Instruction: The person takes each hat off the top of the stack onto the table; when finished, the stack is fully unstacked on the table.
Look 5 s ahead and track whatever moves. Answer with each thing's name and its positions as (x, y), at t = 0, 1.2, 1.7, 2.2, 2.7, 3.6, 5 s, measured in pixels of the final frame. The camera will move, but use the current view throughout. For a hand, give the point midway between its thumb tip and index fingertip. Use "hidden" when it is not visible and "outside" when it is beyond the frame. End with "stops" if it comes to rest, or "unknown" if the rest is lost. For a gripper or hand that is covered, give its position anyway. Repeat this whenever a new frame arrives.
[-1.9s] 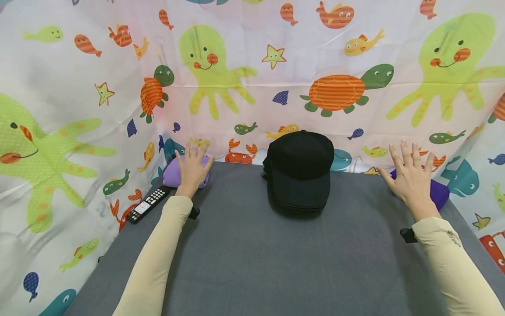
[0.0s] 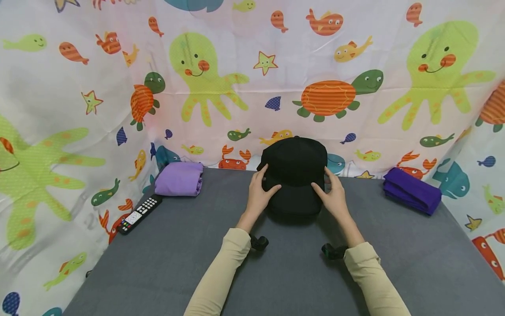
plain black cap: (294, 176) (295, 178) (288, 179) (271, 182) (252, 187) (227, 195) (231, 195)
left hand: (276, 174) (275, 173) (266, 172) (250, 176) (231, 183) (206, 192) (217, 211)
right hand: (320, 175) (326, 174) (318, 175) (301, 177) (281, 182) (251, 195) (246, 213)

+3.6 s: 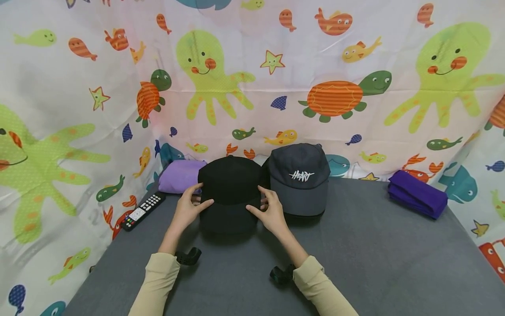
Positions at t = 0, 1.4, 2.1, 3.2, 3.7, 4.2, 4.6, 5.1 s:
plain black cap: (230, 194) (235, 194) (233, 186) (233, 181) stops
left hand: (210, 191) (221, 209) (218, 203) (220, 200) (229, 199) (242, 199) (254, 197) (271, 192)
right hand: (255, 195) (249, 213) (248, 203) (247, 200) (246, 203) (249, 202) (264, 199) (290, 193)

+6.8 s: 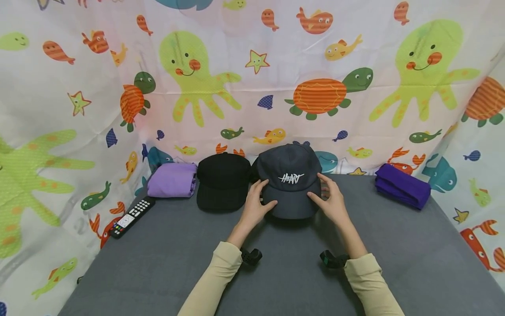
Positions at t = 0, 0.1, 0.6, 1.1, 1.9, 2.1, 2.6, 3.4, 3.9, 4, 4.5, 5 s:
gray HEART cap: (290, 181) (291, 181) (294, 181) (303, 180) (335, 190) (341, 195) (358, 205) (363, 210) (365, 208) (366, 207) (356, 200) (351, 201)
left hand: (274, 189) (274, 189) (276, 188) (284, 189) (311, 201) (318, 205) (335, 215) (341, 217) (344, 215) (346, 216) (346, 215) (344, 220)
right hand: (314, 183) (315, 183) (319, 182) (331, 180) (364, 192) (372, 197) (388, 208) (388, 217) (391, 216) (393, 216) (382, 211) (368, 221)

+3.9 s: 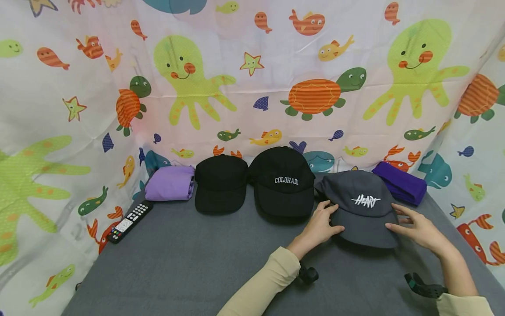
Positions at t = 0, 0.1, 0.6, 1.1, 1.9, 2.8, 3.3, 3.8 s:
gray HEART cap: (362, 206) (363, 205) (354, 199) (348, 200) (347, 192) stops
left hand: (342, 214) (343, 214) (343, 213) (341, 218) (339, 211) (339, 208) (340, 210) (332, 205)
right hand: (388, 214) (390, 213) (379, 208) (366, 219) (366, 212) (367, 208) (361, 201) (350, 193)

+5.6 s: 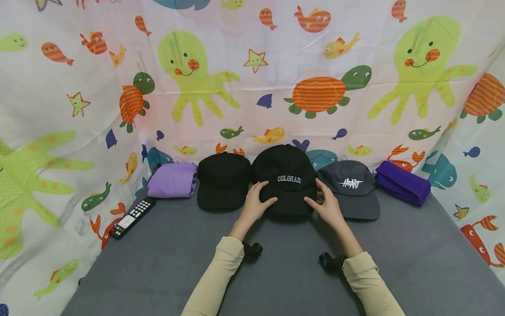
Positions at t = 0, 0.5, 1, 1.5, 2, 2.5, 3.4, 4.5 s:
black COLORADO cap: (286, 181) (287, 181) (288, 184) (289, 188) (293, 190) (298, 192) (325, 201) (378, 238)
left hand: (274, 189) (273, 187) (267, 182) (266, 182) (269, 182) (274, 182) (297, 192) (348, 225)
right hand: (312, 188) (313, 186) (315, 185) (318, 186) (320, 183) (325, 190) (352, 198) (410, 231)

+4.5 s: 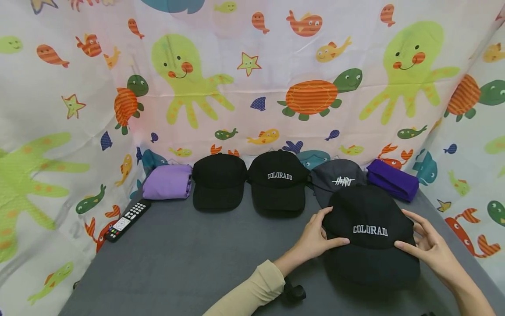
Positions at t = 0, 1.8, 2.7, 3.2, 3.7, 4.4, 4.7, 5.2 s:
black COLORADO cap: (369, 233) (418, 260) (422, 256) (425, 246) (430, 241) stops
left hand: (341, 221) (386, 247) (390, 256) (390, 247) (395, 243) (392, 236) (390, 234) (377, 229)

